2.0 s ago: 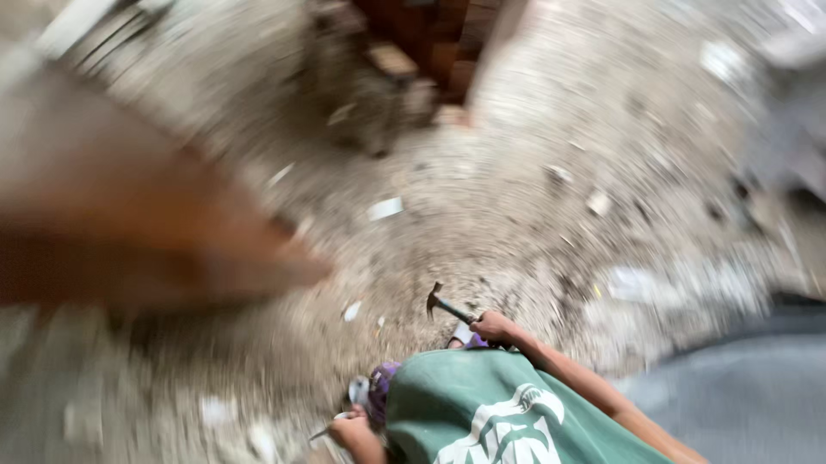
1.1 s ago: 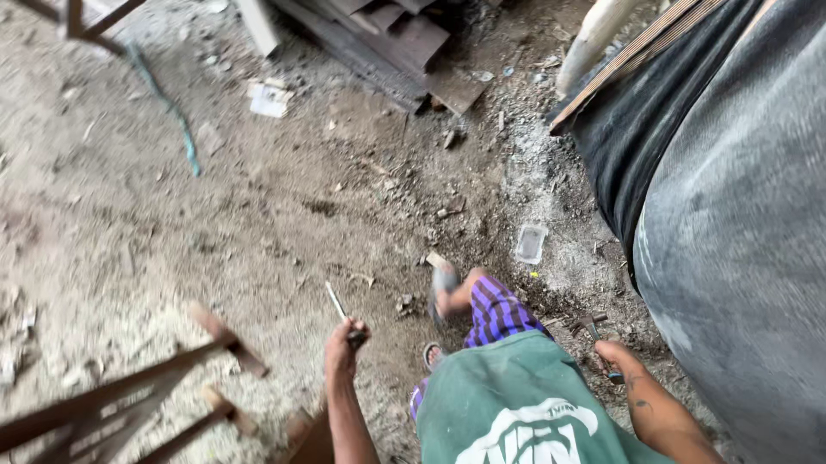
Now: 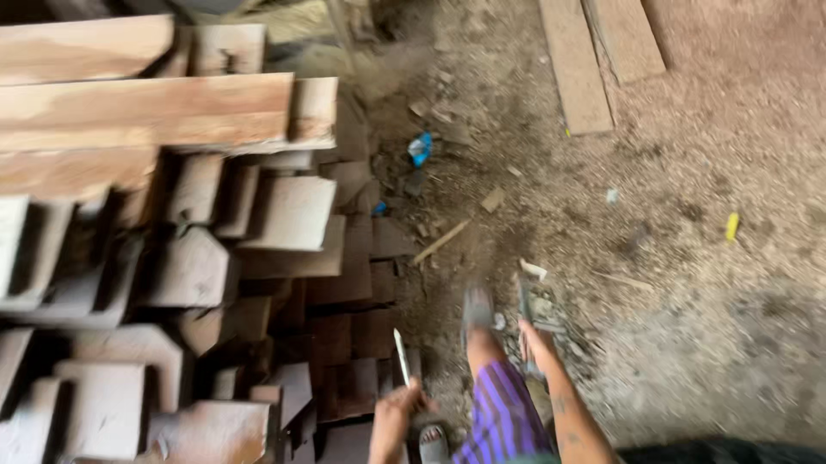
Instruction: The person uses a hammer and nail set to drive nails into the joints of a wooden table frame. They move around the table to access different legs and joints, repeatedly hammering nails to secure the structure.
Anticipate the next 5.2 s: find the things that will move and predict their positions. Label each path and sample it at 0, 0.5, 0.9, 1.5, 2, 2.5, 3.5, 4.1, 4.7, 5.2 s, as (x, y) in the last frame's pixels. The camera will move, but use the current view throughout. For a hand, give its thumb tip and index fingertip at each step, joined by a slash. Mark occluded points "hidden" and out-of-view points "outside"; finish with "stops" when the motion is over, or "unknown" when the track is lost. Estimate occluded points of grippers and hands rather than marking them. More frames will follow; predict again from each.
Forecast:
claw hammer with blue handle: (525, 309) (654, 46) outside outside outside outside outside outside outside outside
valve-shaped metal nail set: (404, 365) (469, 104) outside outside outside outside outside outside outside outside
left hand: (413, 374)/(423, 393) (472, 105)/(480, 112) outside outside outside outside outside outside outside outside
right hand: (510, 303)/(507, 327) (620, 73)/(630, 89) outside outside outside outside outside outside outside outside

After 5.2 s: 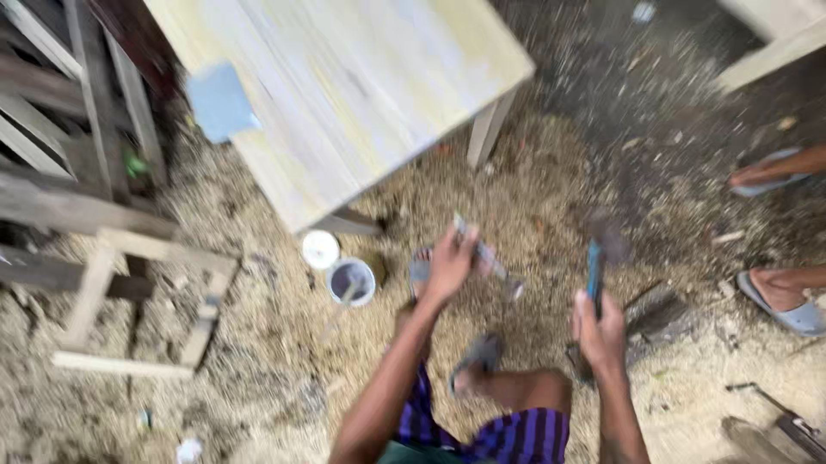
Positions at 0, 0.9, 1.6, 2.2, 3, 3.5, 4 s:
claw hammer with blue handle: (595, 273) (543, 194) (548, 204) (567, 204) (579, 219) (596, 225) (575, 206)
valve-shaped metal nail set: (488, 255) (514, 139) (520, 133) (522, 131) (525, 128) (529, 121) (531, 114)
left hand: (476, 228)/(479, 235) (527, 107)/(519, 92) (509, 103)/(518, 90) (505, 96)/(514, 88) (509, 94)/(518, 87) (519, 84)/(529, 82) (518, 80)/(525, 76)
right hand: (581, 295)/(576, 305) (525, 204)/(522, 206) (524, 209)/(520, 212) (547, 215)/(533, 216) (553, 220)/(541, 222) (568, 218)/(553, 215) (550, 206)/(538, 210)

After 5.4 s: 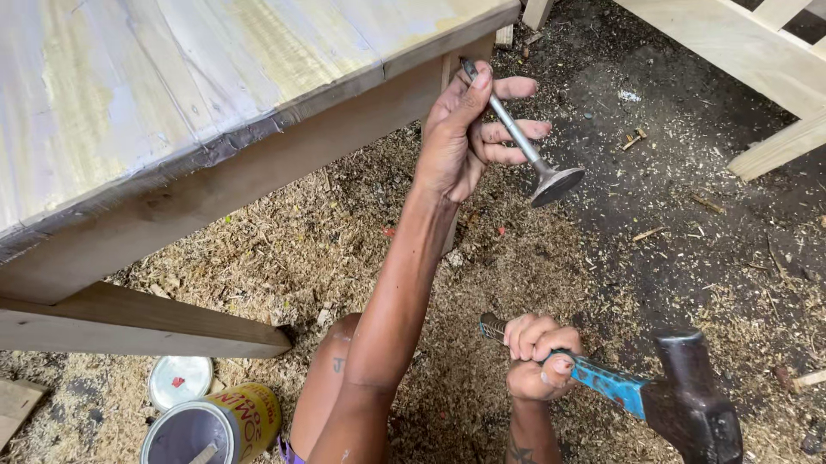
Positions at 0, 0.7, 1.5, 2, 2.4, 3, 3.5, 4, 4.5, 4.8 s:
claw hammer with blue handle: (617, 388) (597, 349) (525, 333) (574, 358) (545, 348) (506, 339) (551, 289) (513, 338) (502, 334) (532, 356)
valve-shaped metal nail set: (514, 129) (531, 139) (502, 145) (492, 145) (487, 148) (485, 144) (497, 139) (481, 153) (474, 161) (472, 160)
left hand: (494, 39)/(507, 45) (522, 45)/(531, 58) (486, 71)/(496, 65) (472, 70)/(489, 65) (474, 61)/(494, 75) (464, 64)/(481, 72) (469, 65)/(483, 79) (464, 84)/(476, 88) (452, 96)/(467, 95) (449, 96)/(462, 100)
right hand: (567, 368)/(541, 351) (551, 326)/(529, 327) (491, 319)/(487, 326) (529, 339)/(514, 335) (507, 324)/(492, 320) (473, 325)/(473, 323) (524, 303)/(504, 315) (480, 325)/(476, 329) (472, 320)/(470, 327) (495, 335)/(490, 343)

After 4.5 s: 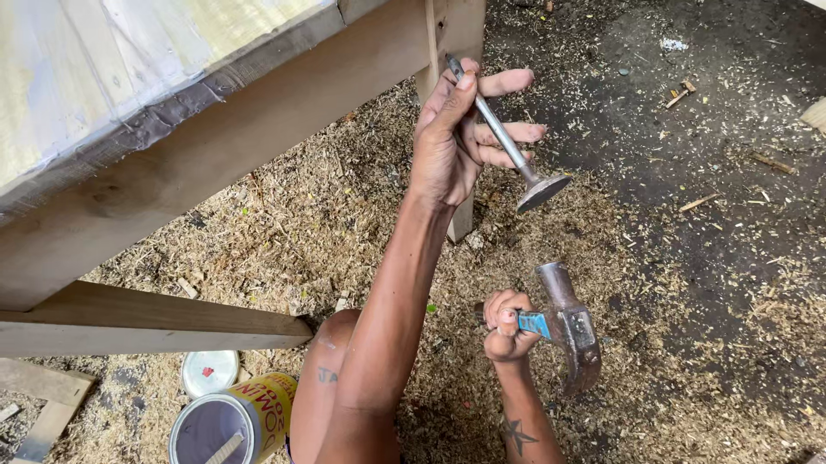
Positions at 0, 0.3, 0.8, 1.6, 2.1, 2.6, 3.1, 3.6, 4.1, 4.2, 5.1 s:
claw hammer with blue handle: (539, 326) (575, 353) (588, 376) (555, 299) (589, 312) (522, 326) (280, 323) (285, 445) (309, 455) outside (316, 304)
valve-shaped metal nail set: (499, 131) (497, 130) (517, 140) (501, 125) (498, 183) (188, 221) (45, 370) (102, 344) (92, 350) (84, 352) (85, 355)
left hand: (470, 52)/(488, 49) (466, 53)/(482, 55) (492, 60)/(506, 69) (474, 18)/(495, 33) (520, 114)/(507, 117) outside/(59, 143) (7, 347)/(48, 330) (44, 288)/(99, 262) (15, 295)/(78, 262) (3, 295)/(65, 262) outside/(59, 262)
right hand: (505, 312)/(502, 319) (531, 330)/(525, 338) (547, 338)/(527, 332) (541, 320)/(525, 320) (553, 289)/(521, 282) (479, 330)/(454, 317) (266, 348)/(279, 347) (211, 391)/(227, 364) (238, 415)/(258, 393) (228, 408)/(254, 388) (294, 309)/(305, 306)

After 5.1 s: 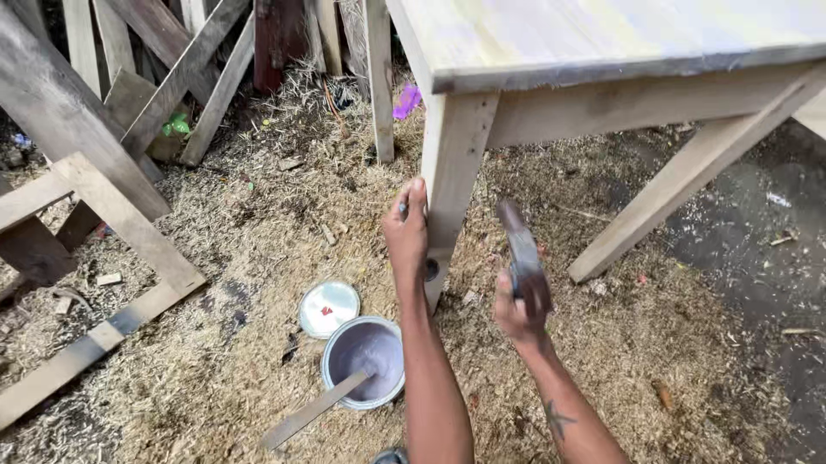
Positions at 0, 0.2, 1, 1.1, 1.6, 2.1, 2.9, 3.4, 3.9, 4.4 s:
claw hammer with blue handle: (520, 275) (591, 347) (545, 294) (544, 285) (718, 325) (727, 369) (597, 375) (594, 345) (654, 386) (635, 372)
valve-shaped metal nail set: (410, 223) (410, 224) (516, 256) (516, 278) (616, 270) (595, 241) (544, 183) (539, 172) stops
left hand: (421, 151)/(426, 151) (420, 147)/(428, 146) (501, 242)/(519, 240) (494, 256)/(515, 256) (581, 219)/(596, 225) (560, 169)/(580, 177) (522, 83)/(552, 67) (523, 61)/(558, 49) (526, 41)/(559, 30) (529, 47)/(570, 24)
right hand: (502, 271)/(502, 274) (534, 307)/(532, 312) (537, 314)/(513, 306) (545, 314)/(507, 308) (667, 321)/(639, 321) (675, 340)/(633, 313) (568, 390)/(554, 354) (561, 357)/(560, 341) (600, 376)/(600, 358) (591, 371)/(591, 349)

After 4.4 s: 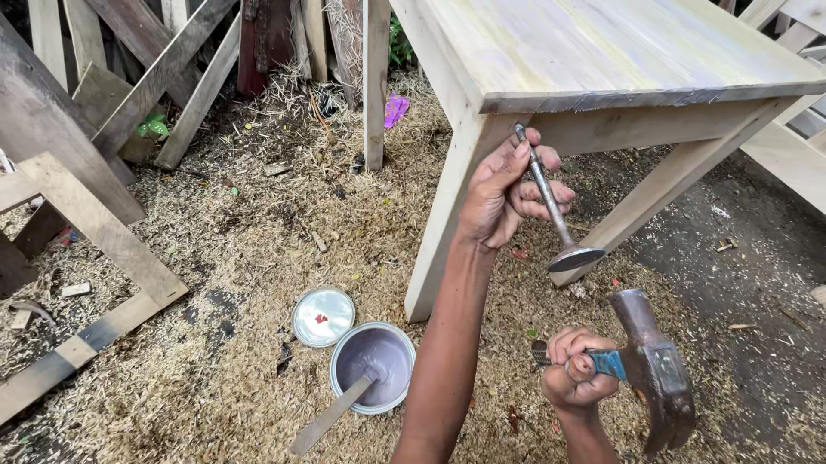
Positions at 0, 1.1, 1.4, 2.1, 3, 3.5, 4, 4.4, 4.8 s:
claw hammer with blue handle: (614, 365) (577, 387) (579, 387) (605, 339) (680, 410) (659, 394) (648, 337) (641, 390) (615, 386)
valve-shaped metal nail set: (546, 193) (540, 220) (548, 214) (559, 196) (559, 203) (557, 200) (569, 188) (541, 233) (535, 226)
left hand: (543, 89)/(577, 73) (542, 134)/(558, 127) (549, 123)/(572, 115) (535, 113)/(561, 101) (550, 104)/(575, 99) (538, 113)/(563, 105) (541, 100)/(561, 104) (530, 161)/(544, 158) (523, 150)/(544, 139)
right hand: (578, 366)/(575, 347) (547, 384)/(544, 366) (551, 383)/(544, 365) (574, 350)/(569, 340) (630, 393)/(615, 367) (618, 386)/(606, 367) (608, 340)/(599, 356) (605, 382)/(586, 367) (579, 380)/(566, 369)

